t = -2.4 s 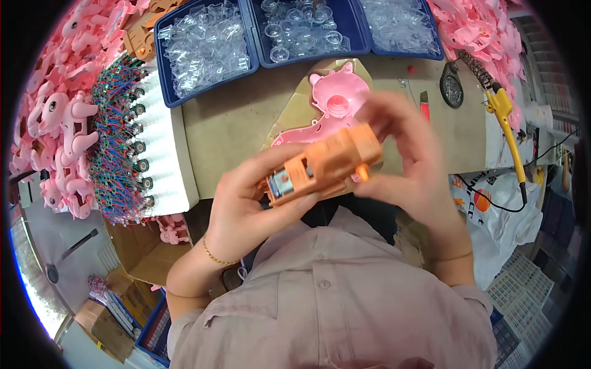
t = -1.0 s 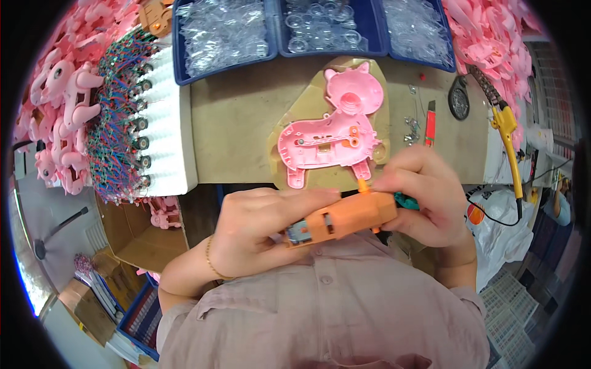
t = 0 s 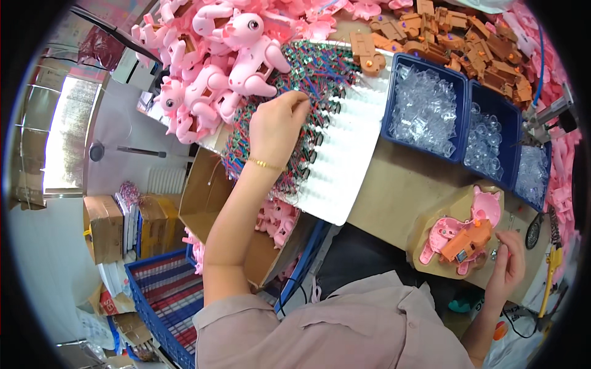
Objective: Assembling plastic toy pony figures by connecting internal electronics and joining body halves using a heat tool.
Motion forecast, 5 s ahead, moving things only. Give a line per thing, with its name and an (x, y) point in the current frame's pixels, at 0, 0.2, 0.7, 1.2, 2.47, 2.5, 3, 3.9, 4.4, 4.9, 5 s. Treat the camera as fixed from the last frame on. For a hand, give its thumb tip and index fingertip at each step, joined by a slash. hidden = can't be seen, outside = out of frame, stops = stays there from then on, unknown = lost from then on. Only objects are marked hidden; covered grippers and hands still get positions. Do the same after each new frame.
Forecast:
wire harness with circuit board, speaker and LEDs: hidden hidden (321, 90) (432, 229) (462, 237) (463, 238) (452, 232) (440, 228) (449, 216) (452, 196) (444, 215)
left hand: (299, 102)/(296, 101) (298, 92)/(287, 94) (315, 82)/(309, 71) (412, 220)/(411, 201) (446, 244)/(454, 208) (446, 244)/(455, 208) (442, 232)/(450, 177) (432, 210)/(436, 199) (430, 214)/(433, 186) (422, 197)/(432, 192) (410, 204)/(414, 200)
right hand: (505, 248)/(501, 238) (506, 257)/(503, 250) (501, 257)/(497, 250) (464, 231)/(467, 198) (473, 231)/(468, 228) (478, 228)/(472, 226) (456, 230)/(457, 221) (448, 235)/(449, 234) (456, 230)/(458, 223) (476, 221)/(483, 211) (479, 246)/(488, 233)

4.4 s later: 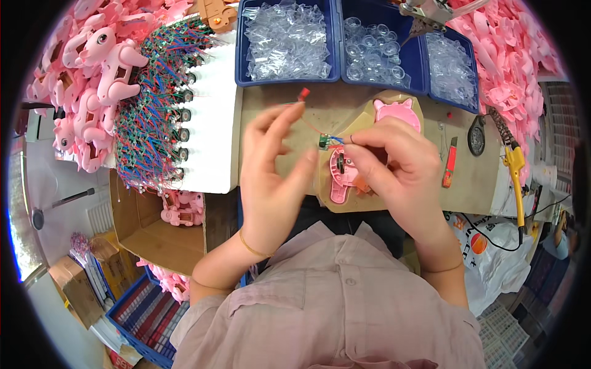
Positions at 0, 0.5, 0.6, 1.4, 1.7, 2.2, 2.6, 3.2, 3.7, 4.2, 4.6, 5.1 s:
orange plastic motor gearbox: (362, 185) (362, 185) (362, 185) (362, 185) (362, 185) (362, 185) (362, 185) (362, 185) (362, 185) (390, 162) stops
wire harness with circuit board, speaker and LEDs: (332, 141) (307, 114) (319, 142) (333, 135) (329, 145) (327, 148) (321, 134) (330, 144) (325, 153) (333, 155) stops
yellow soldering gun: (514, 160) (514, 160) (514, 160) (517, 151) (519, 208) (496, 180) (494, 185) (484, 148) (486, 160) (452, 131) (466, 188) (502, 208)
left hand: (307, 147)/(300, 115) (281, 131)/(285, 120) (283, 145)/(284, 139) (330, 173)/(344, 158) (328, 153)/(329, 137) (325, 149)/(325, 133) (323, 139)/(315, 138) (327, 121)/(331, 121) (334, 161)/(337, 153) (341, 190)/(351, 184) (346, 193)/(354, 186) (351, 191)/(354, 183)
right hand: (350, 156)/(350, 146) (352, 132)/(355, 115) (382, 166)/(387, 144) (521, 160)/(528, 146) (518, 220)/(526, 206) (498, 210)/(503, 180) (487, 214)/(493, 185) (434, 166)/(448, 157) (450, 174)/(461, 159) (390, 158)/(416, 140) (440, 194)/(445, 188) (508, 253)/(522, 211)

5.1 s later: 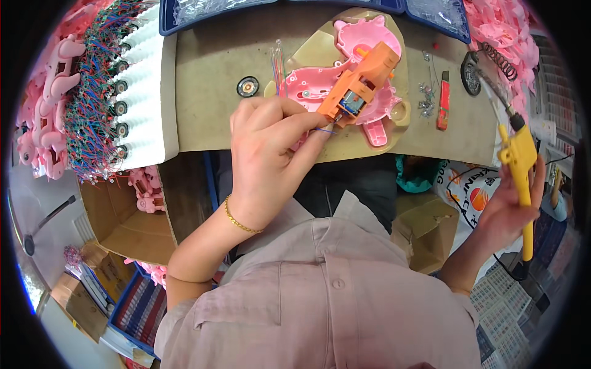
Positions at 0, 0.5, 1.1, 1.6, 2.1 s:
yellow soldering gun: (519, 152) (426, 214) (407, 210) (408, 209) (444, 208)
right hand: (531, 212)/(537, 159) (410, 261)/(454, 229) (399, 244)/(417, 218) (400, 247)/(435, 225) (423, 273)/(475, 209)

